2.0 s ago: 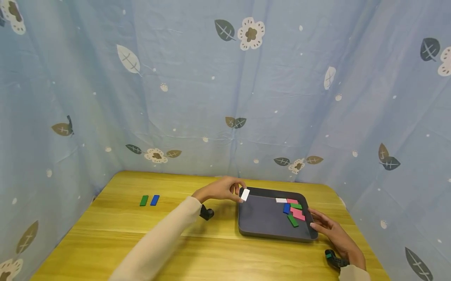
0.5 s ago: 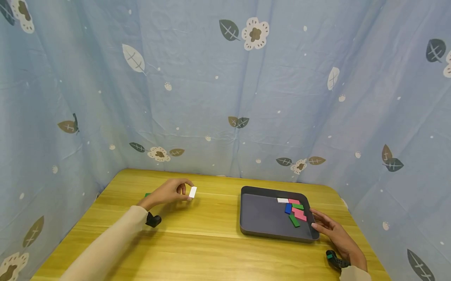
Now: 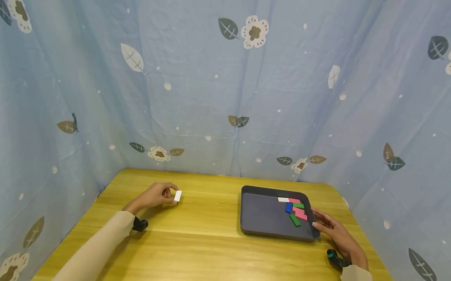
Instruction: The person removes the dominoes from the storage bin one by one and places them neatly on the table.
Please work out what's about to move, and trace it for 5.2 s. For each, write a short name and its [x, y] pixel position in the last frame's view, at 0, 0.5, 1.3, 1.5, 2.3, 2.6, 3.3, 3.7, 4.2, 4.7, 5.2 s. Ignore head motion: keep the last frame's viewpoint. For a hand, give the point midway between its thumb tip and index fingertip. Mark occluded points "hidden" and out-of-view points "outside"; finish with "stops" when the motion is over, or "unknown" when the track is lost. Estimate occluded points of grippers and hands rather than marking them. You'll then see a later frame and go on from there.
white domino: [178, 196] [171, 198] stops
left hand: [175, 197] [168, 198] [166, 198] [168, 195] [210, 181] [227, 181] [264, 186] [275, 191] [282, 197] [284, 202] [286, 206]

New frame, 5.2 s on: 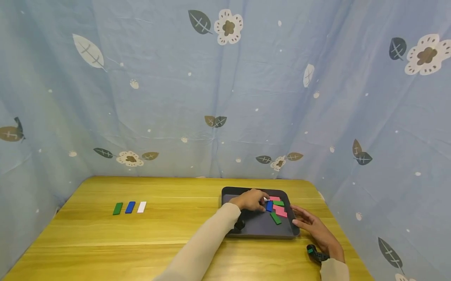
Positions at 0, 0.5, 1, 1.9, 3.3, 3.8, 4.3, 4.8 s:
white domino: [266, 199] [264, 199] [265, 202] [263, 202] [238, 189] [223, 189] [209, 190] [195, 193]
left hand: [266, 205] [263, 203] [262, 204] [261, 202] [236, 190] [220, 191] [207, 192] [194, 194]

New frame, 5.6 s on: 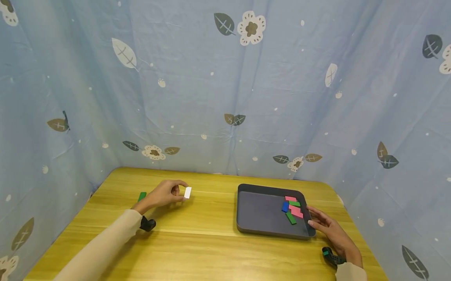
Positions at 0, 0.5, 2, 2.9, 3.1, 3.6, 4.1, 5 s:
white domino: [187, 192] [178, 196] [172, 197] stops
left hand: [185, 194] [176, 196] [176, 191] [218, 182] [228, 182] [251, 185] [269, 189] [282, 198]

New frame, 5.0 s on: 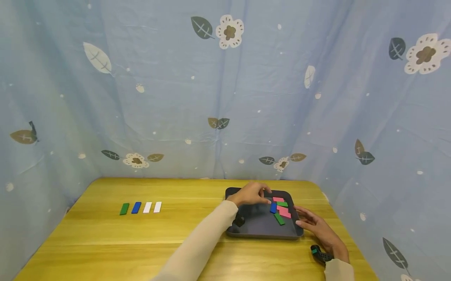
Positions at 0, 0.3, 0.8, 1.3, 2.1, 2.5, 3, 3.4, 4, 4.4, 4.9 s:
blue domino: [273, 208] [273, 208] [273, 208] [273, 208] [273, 208] [271, 203] [267, 195] [258, 190] [237, 189] [218, 188] [196, 194]
left hand: [269, 199] [271, 204] [272, 210] [271, 209] [271, 209] [269, 204] [265, 196] [256, 192] [235, 191] [216, 190] [194, 195]

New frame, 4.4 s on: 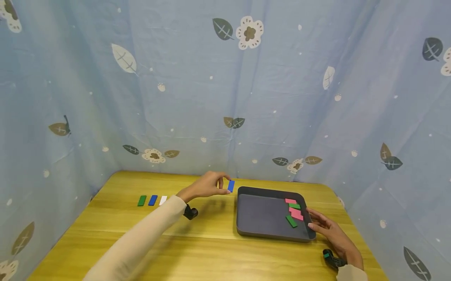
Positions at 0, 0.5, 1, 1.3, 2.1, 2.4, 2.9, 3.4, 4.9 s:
blue domino: [231, 186] [210, 191] [194, 194] [189, 197] [182, 202] stops
left hand: [229, 187] [208, 191] [192, 196] [186, 198] [180, 202] [179, 202] [189, 192] [211, 187] [275, 198]

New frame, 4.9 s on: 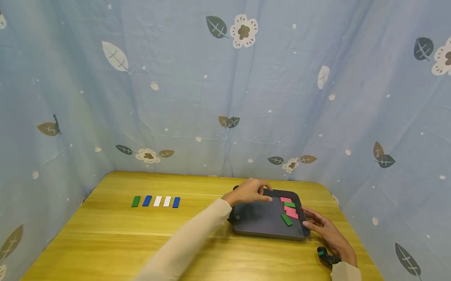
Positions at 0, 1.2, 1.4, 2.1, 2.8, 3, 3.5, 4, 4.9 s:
green domino: [287, 220] [287, 220] [287, 220] [281, 217] [281, 220] [281, 220] [277, 212] [266, 199] [222, 194]
left hand: [270, 197] [283, 214] [284, 217] [274, 218] [279, 221] [279, 221] [274, 212] [264, 201] [220, 196]

